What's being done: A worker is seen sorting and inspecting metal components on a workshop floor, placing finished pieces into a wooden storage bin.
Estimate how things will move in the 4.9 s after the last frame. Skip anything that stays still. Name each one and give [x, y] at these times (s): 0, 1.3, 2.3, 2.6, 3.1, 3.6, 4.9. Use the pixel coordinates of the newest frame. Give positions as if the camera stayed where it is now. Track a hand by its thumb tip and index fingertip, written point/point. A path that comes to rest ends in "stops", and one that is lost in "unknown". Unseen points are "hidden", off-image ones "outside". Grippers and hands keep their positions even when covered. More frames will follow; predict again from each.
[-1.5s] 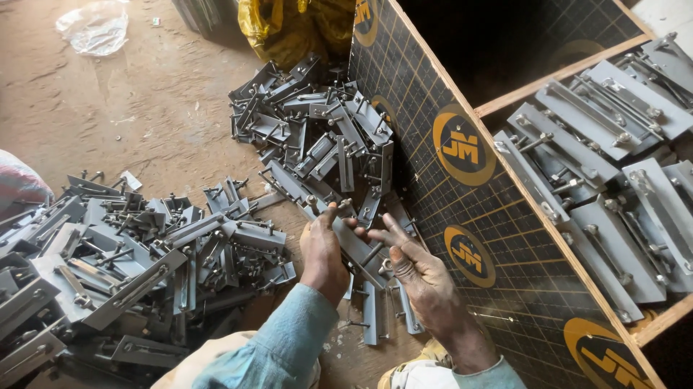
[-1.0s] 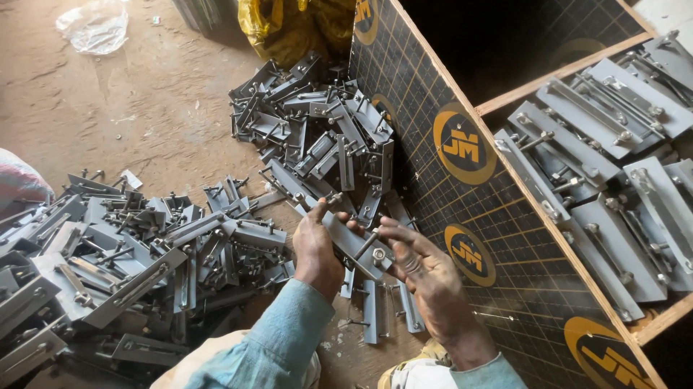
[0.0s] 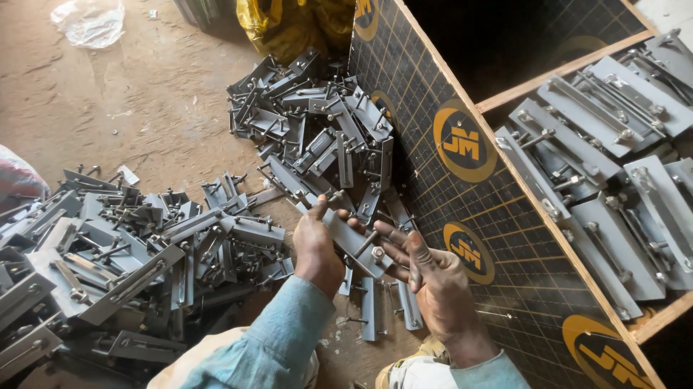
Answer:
gray metal angle bracket with bolts: [345, 234] [349, 236] [186, 178] [231, 169] [261, 150] stops
gray metal angle bracket with bolts: [346, 276] [346, 276] [346, 276] [346, 276] [350, 254] [351, 248] [465, 228]
left hand: [319, 199]/[325, 196] [325, 196]/[330, 203] [146, 185]/[151, 212] [210, 161]/[195, 172] [368, 207]/[354, 202] [349, 259]/[324, 251] [430, 230]/[426, 220]
right hand: [415, 237]/[423, 282] [424, 233]/[409, 262] [400, 239]/[405, 219] [398, 241]/[399, 225] [395, 242]/[394, 227] [419, 222]/[416, 211] [484, 209]/[454, 226]

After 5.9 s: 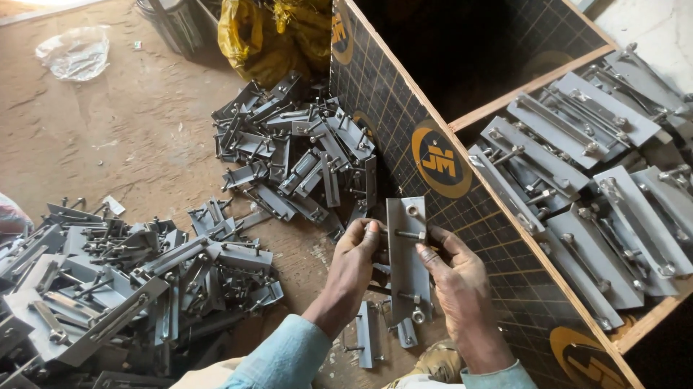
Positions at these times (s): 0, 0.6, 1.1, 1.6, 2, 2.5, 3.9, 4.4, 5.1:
gray metal angle bracket with bolts: [408, 259] [413, 256] [395, 235] [385, 238] [381, 236] [381, 234] [369, 227] [358, 231] [359, 245]
left hand: [374, 225]/[385, 236] [417, 258]/[397, 224] [390, 233]/[372, 214] [351, 212]/[360, 224] [368, 219]/[357, 226] [341, 210]/[360, 220] [366, 220]/[358, 217] [356, 218]/[355, 206] [368, 210]/[369, 219]
right hand: [420, 248]/[418, 229] [426, 246]/[419, 234] [417, 245]/[422, 234] [419, 246]/[410, 231] [417, 241]/[425, 237] [415, 242]/[405, 234] [405, 250]/[389, 222] [381, 255]/[370, 242] [401, 249]/[398, 241]

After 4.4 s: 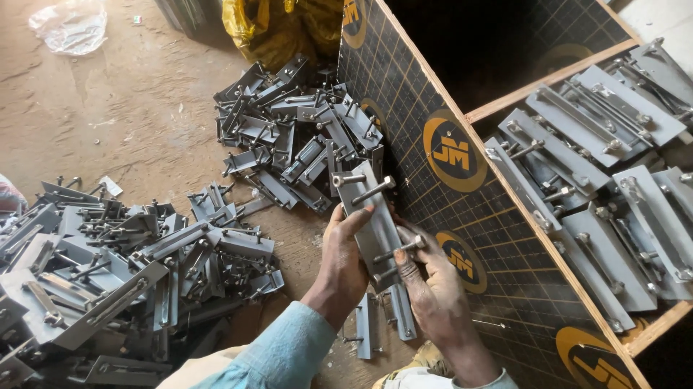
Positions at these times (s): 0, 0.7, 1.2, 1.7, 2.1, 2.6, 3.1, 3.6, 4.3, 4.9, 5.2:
gray metal angle bracket with bolts: [371, 225] [371, 239] [396, 254] [389, 255] [403, 261] [398, 258] [387, 259] [387, 260] [380, 251] stops
left hand: [369, 211]/[367, 198] [382, 203]/[382, 212] [420, 237]/[415, 233] [411, 229]/[406, 231] [431, 250]/[430, 243] [425, 242]/[429, 229] [411, 232]/[409, 228] [412, 228]/[404, 234] [392, 214]/[401, 230] stops
right hand: [397, 251]/[382, 236] [416, 245]/[412, 236] [438, 236]/[423, 226] [439, 236]/[420, 224] [454, 235]/[443, 229] [452, 237]/[422, 224] [444, 241]/[426, 226] [424, 239]/[421, 235] [436, 245]/[418, 225] [448, 241]/[435, 218] [435, 242]/[423, 219]

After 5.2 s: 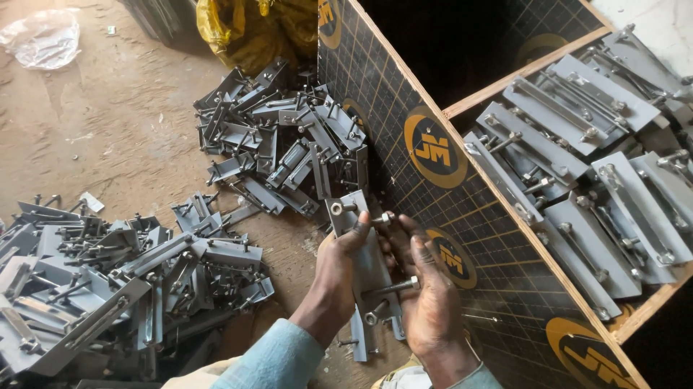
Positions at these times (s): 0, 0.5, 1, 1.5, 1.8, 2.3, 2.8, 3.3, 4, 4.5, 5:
left hand: [369, 215]/[378, 232] [353, 208]/[374, 232] stops
right hand: [415, 242]/[403, 218] [419, 241]/[400, 211] [426, 238]/[403, 224] [421, 242]/[409, 225] [424, 243]/[404, 231] [422, 240]/[408, 219] [420, 239]/[401, 229] [426, 237]/[410, 225] [424, 237]/[407, 226] [429, 232]/[417, 222] [424, 231]/[411, 212]

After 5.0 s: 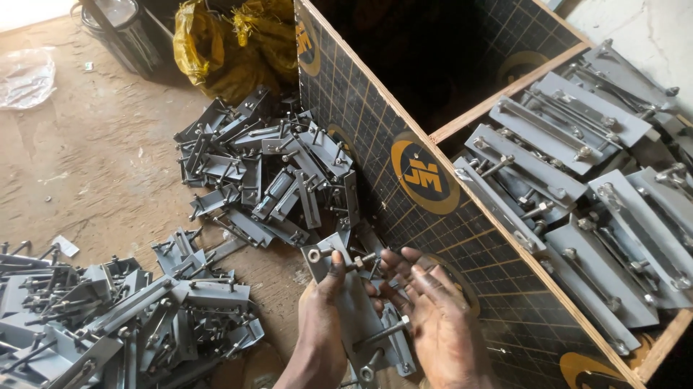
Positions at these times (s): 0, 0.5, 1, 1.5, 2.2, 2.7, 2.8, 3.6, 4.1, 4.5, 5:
gray metal angle bracket with bolts: [349, 304] [326, 292] [306, 283] [316, 286] [352, 299] [353, 304] [347, 299] [329, 289] stops
left hand: [337, 253]/[357, 275] [296, 246]/[328, 256] [272, 239]/[307, 245] [285, 241]/[318, 246] [342, 258]/[351, 270] [340, 255]/[353, 273] [331, 250]/[342, 269] [315, 240]/[335, 263] [319, 247]/[325, 259] [325, 247]/[337, 256] [321, 246]/[336, 256]
right hand: [418, 273]/[402, 250] [404, 275]/[379, 263] [410, 283]/[392, 267] [419, 284]/[399, 270] [395, 295]/[388, 284] [397, 294]/[378, 287] [398, 284]/[363, 283] [383, 286]/[376, 285] [384, 293]/[375, 281] [385, 295]/[376, 281] [389, 292]/[382, 290]

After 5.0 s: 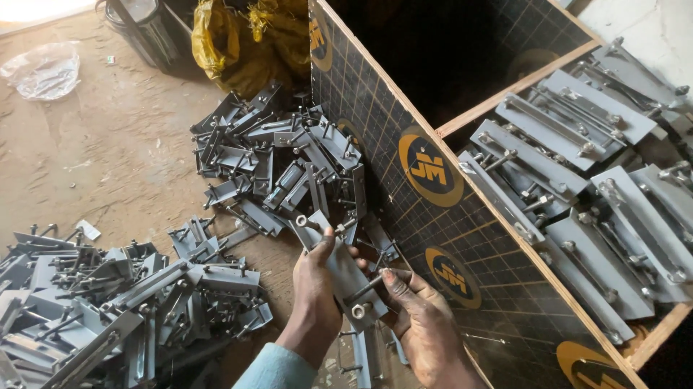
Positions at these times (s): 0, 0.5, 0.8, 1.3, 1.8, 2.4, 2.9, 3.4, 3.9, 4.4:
right hand: [391, 274]/[384, 272] [387, 277]/[384, 273] [385, 275]/[380, 273] [380, 283]/[369, 266] [385, 284]/[367, 280] [381, 282]/[383, 281] [384, 281]/[370, 256] [379, 283]/[379, 280] [379, 282]/[377, 277] [385, 277]/[370, 266]

